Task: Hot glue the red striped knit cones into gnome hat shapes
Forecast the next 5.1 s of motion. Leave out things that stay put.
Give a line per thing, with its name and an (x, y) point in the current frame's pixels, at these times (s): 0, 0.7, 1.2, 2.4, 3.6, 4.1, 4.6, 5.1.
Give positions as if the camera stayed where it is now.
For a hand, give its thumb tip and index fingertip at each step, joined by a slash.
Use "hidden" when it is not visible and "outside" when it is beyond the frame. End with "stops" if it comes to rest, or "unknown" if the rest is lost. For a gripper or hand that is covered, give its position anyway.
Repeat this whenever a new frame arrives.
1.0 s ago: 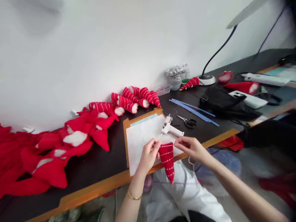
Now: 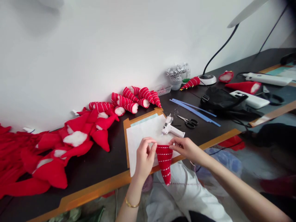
red striped knit cone: (165, 162) (165, 158) (164, 158) (163, 157) (170, 156) stops
left hand: (156, 144)/(157, 144) (160, 141)/(161, 143) (158, 141)/(158, 143) (161, 138)/(160, 145) (172, 150)/(172, 151) (172, 151)/(172, 152) (175, 155)/(172, 151) (174, 155)/(171, 151)
right hand: (168, 147)/(170, 149) (173, 140)/(173, 141) (171, 141)/(173, 145) (173, 141)/(172, 143) (176, 152)/(175, 154) (174, 150)/(175, 155) (172, 152)/(174, 157) (172, 153)/(174, 157)

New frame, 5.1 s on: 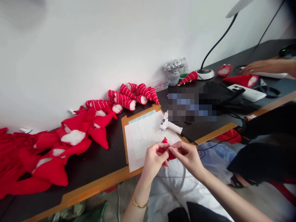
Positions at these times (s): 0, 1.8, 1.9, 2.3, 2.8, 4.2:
black-handled scissors: (187, 120) (187, 120) (187, 120) (187, 118) (189, 166) (180, 157)
thin red-and-white trim string: (175, 177) hidden (186, 183) (187, 187) (177, 182) (179, 182)
left hand: (171, 151)/(169, 147) (168, 143)/(165, 143) stops

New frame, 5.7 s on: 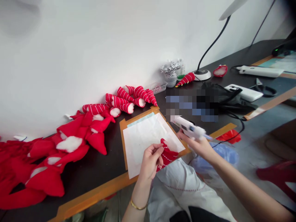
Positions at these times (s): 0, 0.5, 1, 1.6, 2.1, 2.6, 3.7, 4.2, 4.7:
white hot glue gun: (190, 128) (197, 166) (197, 165) (196, 164) (197, 164) (196, 167) (192, 164) (193, 165) (195, 165)
right hand: (178, 133)/(177, 135) (188, 170)/(190, 177) (188, 170)/(190, 178) (186, 168)/(191, 180) (187, 170)/(191, 178) (186, 171)/(189, 177) (183, 168)/(185, 174) (184, 169)/(185, 175) (185, 168)/(187, 175)

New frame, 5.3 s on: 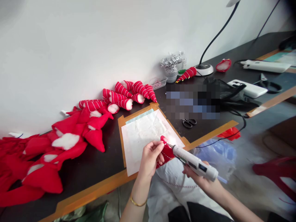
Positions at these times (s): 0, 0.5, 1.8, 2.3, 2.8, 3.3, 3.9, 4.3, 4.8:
white hot glue gun: (194, 163) (192, 163) (183, 153) (181, 150) (181, 150) (181, 150) (182, 150) (182, 150) (185, 150)
left hand: (164, 143)/(162, 145) (163, 143)/(162, 146) (159, 133)/(158, 140) (160, 133)/(159, 141) stops
right hand: (184, 166)/(186, 173) (183, 166)/(186, 173) (174, 156)/(179, 164) (172, 154)/(179, 162) (173, 153)/(178, 160) (173, 153)/(178, 159) (173, 153)/(177, 158) (175, 153)/(177, 159) (176, 154)/(181, 161)

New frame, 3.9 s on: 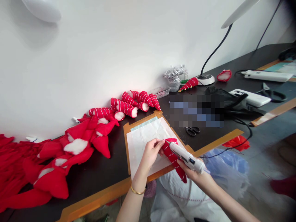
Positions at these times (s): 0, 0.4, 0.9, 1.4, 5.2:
red striped knit cone: (173, 156) (174, 156) (174, 156) (173, 157) (135, 96)
white hot glue gun: (187, 158) (187, 158) (189, 158) (191, 153) (167, 125)
left hand: (166, 140)/(164, 148) (166, 141)/(165, 147) (166, 142)/(164, 147) (166, 141)/(164, 145) (167, 134)/(169, 144)
right hand: (178, 161)/(182, 166) (179, 161)/(182, 167) (180, 162)/(186, 169) (181, 156)/(185, 162) (168, 134)/(170, 126)

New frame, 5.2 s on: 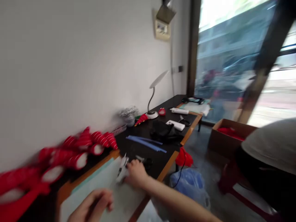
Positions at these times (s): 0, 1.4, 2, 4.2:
white hot glue gun: (124, 169) (127, 178) stops
left hand: (109, 187)/(111, 200) outside outside unknown
right hand: (124, 182)/(127, 169) outside outside (154, 204)/(160, 207)

